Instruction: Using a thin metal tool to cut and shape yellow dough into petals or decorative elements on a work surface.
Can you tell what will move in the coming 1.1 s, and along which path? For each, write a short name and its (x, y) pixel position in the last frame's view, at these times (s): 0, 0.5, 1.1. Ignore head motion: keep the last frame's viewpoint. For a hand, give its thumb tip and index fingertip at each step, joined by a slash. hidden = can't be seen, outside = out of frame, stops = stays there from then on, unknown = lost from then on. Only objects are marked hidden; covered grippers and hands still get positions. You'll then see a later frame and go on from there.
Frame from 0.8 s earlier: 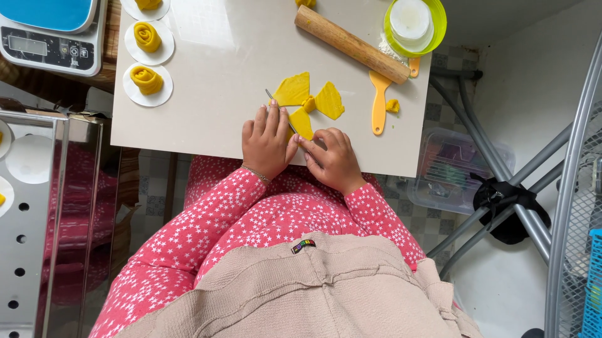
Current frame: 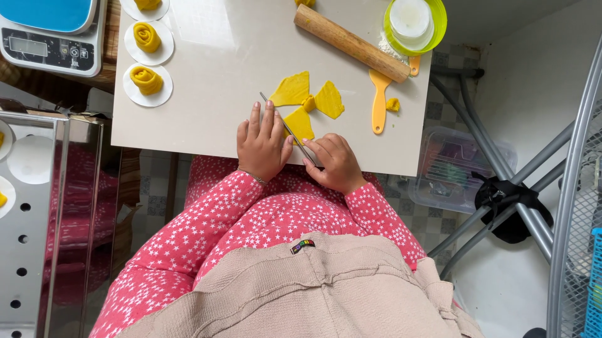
thin metal rod tool: (290, 130) (285, 128) (307, 113)
left hand: (292, 136)/(278, 114) (287, 138)/(274, 110) (291, 137)/(277, 102)
right hand: (304, 161)/(302, 144) (309, 155)/(303, 148) (335, 141)/(333, 132)

